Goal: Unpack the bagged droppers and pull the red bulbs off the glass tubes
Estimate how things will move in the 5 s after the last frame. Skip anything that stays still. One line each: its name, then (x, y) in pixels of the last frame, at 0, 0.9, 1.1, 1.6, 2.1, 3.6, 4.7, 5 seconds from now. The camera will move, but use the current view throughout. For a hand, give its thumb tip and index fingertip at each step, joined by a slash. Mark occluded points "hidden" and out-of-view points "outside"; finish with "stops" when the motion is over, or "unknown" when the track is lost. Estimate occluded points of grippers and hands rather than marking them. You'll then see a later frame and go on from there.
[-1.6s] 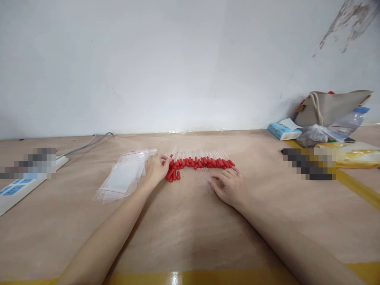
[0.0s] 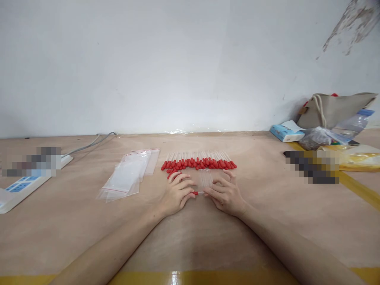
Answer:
red rubber bulb: (195, 193) (164, 173) (165, 173) hidden hidden hidden hidden hidden
clear glass dropper tube: (204, 193) (216, 175) (216, 178) hidden hidden hidden hidden hidden
red rubber bulb: hidden hidden hidden hidden (208, 161) (195, 183) (195, 190) (195, 192)
clear glass dropper tube: hidden hidden hidden hidden hidden (206, 182) (204, 191) (205, 192)
left hand: (195, 194)/(196, 195) (166, 175)/(163, 172) (167, 175)/(165, 174) (165, 164)/(164, 162) (214, 165)/(212, 160) (187, 183)/(192, 182) (194, 190)/(195, 191) (193, 191)/(195, 194)
right hand: (208, 192)/(204, 192) (224, 178)/(221, 178) (221, 178)/(218, 178) (213, 183)/(214, 180) (216, 181)/(216, 179) (210, 185)/(204, 177) (210, 191)/(204, 189) (212, 192)/(204, 191)

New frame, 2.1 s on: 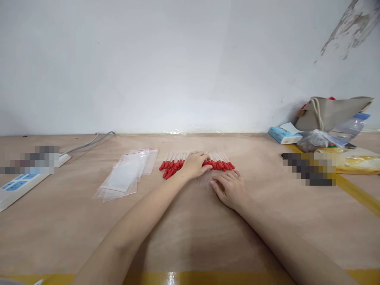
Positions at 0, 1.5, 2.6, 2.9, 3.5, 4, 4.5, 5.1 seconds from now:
red rubber bulb: (206, 162) (192, 183) (192, 191) (192, 192) (165, 168) (164, 174) (164, 173) hidden
clear glass dropper tube: hidden (204, 183) (202, 192) (202, 192) (215, 174) (210, 181) hidden hidden
left hand: (212, 166)/(210, 161) (185, 183)/(190, 183) (191, 191)/(192, 191) (191, 192)/(192, 195) (164, 171)/(167, 164) (170, 175)/(169, 174) (164, 171)/(164, 172) (165, 164)/(161, 167)
right hand: (213, 182)/(214, 180) (208, 186)/(202, 178) (208, 191)/(202, 190) (209, 192)/(201, 192) (219, 179)/(214, 175) (213, 180)/(212, 181) (205, 189)/(208, 180) (209, 183)/(211, 181)

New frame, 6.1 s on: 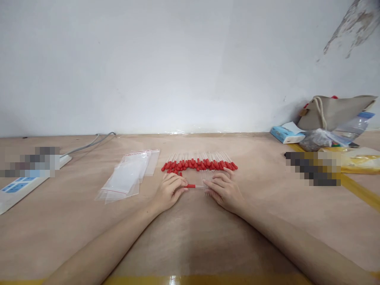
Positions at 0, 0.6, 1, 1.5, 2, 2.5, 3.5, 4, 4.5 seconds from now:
red rubber bulb: (191, 186) (190, 193) (166, 169) (164, 171) hidden hidden hidden hidden hidden
clear glass dropper tube: (202, 187) (201, 193) (204, 178) (201, 183) hidden hidden hidden hidden hidden
red rubber bulb: hidden hidden hidden hidden (166, 166) (167, 164) (194, 184) (193, 193) (192, 193)
clear glass dropper tube: hidden hidden hidden hidden hidden (173, 158) (204, 185) (203, 193) (204, 193)
left hand: (187, 189)/(187, 188) (188, 191)/(186, 193) (166, 174)/(169, 167) (165, 172)/(164, 174) (162, 170)/(160, 170) (171, 163)/(166, 167) (191, 188)/(192, 184) (194, 196)/(192, 194) (192, 195)/(191, 196)
right hand: (207, 189)/(203, 183) (208, 191)/(205, 190) (209, 181)/(206, 180) (199, 187)/(199, 183) (195, 196)/(198, 184) (216, 178)/(217, 175) (206, 185)/(203, 182) (207, 192)/(203, 192) (212, 192)/(203, 192)

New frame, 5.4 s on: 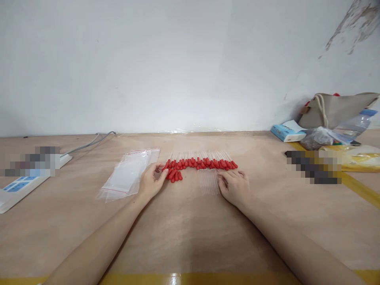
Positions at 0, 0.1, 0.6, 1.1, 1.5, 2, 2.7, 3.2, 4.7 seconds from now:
red rubber bulb: hidden hidden hidden (169, 162) (168, 161) (188, 177) (194, 194) (178, 173) (192, 182)
clear glass dropper tube: hidden hidden hidden hidden (171, 154) (203, 170) (205, 194) (210, 172) hidden
left hand: (166, 170)/(164, 167) (163, 169)/(160, 165) (160, 168)/(158, 171) (165, 162)/(162, 166) (168, 160)/(165, 165) (185, 180)/(185, 180) (194, 196)/(192, 196) (174, 176)/(177, 174) (186, 183)/(187, 177)
right hand: (222, 177)/(219, 176) (222, 178)/(218, 177) (221, 181)/(216, 177) (227, 175)/(221, 172) (227, 173)/(223, 173) (220, 179)/(224, 163) (206, 194)/(203, 192) (220, 179)/(212, 173) (199, 181)/(194, 181)

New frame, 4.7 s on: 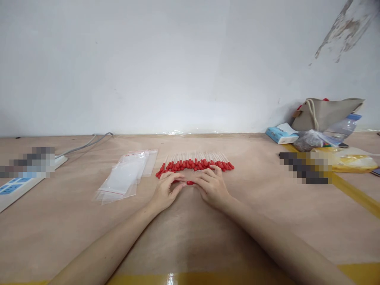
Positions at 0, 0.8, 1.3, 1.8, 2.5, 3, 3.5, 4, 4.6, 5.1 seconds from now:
red rubber bulb: (190, 183) (229, 178) (231, 177) stops
red rubber bulb: hidden (163, 164) (185, 176) (189, 190) (187, 190) (157, 167) (155, 171) hidden hidden hidden
clear glass dropper tube: hidden (169, 158) (199, 173) (200, 191) (198, 191) (200, 181) (194, 185) hidden hidden hidden
red rubber bulb: hidden hidden hidden hidden hidden hidden hidden (166, 165) (165, 151) (189, 186)
clear glass dropper tube: hidden hidden hidden hidden hidden hidden hidden hidden (169, 141) (199, 187)
left hand: (184, 184)/(185, 178) (161, 165)/(160, 168) (181, 179)/(182, 178) (190, 192)/(190, 191) (182, 188)/(183, 191) (157, 167)/(158, 163) (163, 169)/(161, 171) (167, 163)/(166, 167) (166, 153)/(164, 157) (184, 189)/(187, 188)
right hand: (196, 182)/(191, 182) (231, 172)/(232, 175) (209, 178)/(210, 163) (201, 191)/(199, 192) (205, 191)/(200, 189) (203, 180)/(201, 181) (190, 192)/(196, 184) (202, 181)/(203, 177) (208, 180)/(208, 173) (200, 190)/(197, 183)

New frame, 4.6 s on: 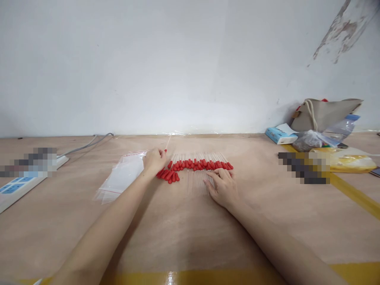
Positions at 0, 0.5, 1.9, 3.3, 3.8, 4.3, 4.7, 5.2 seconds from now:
red rubber bulb: (165, 151) (188, 186) (160, 170) hidden hidden hidden hidden hidden
clear glass dropper tube: (169, 142) (198, 187) (196, 181) hidden hidden hidden hidden hidden
red rubber bulb: hidden hidden hidden (174, 165) (185, 191) (186, 195) (184, 193) (159, 169)
clear glass dropper tube: hidden hidden hidden (182, 159) (196, 192) (195, 196) (195, 193) (199, 173)
left hand: (165, 153)/(164, 157) (183, 189)/(186, 187) (164, 171)/(162, 171) (177, 166)/(175, 165) (186, 194)/(187, 190) (184, 195)/(185, 196) (180, 192)/(182, 195) (161, 171)/(162, 164)
right hand: (207, 180)/(207, 173) (199, 190)/(196, 182) (198, 180)/(196, 182) (207, 180)/(211, 164) (196, 193)/(193, 191) (198, 195)/(193, 193) (203, 191)/(194, 191) (203, 177)/(200, 176)

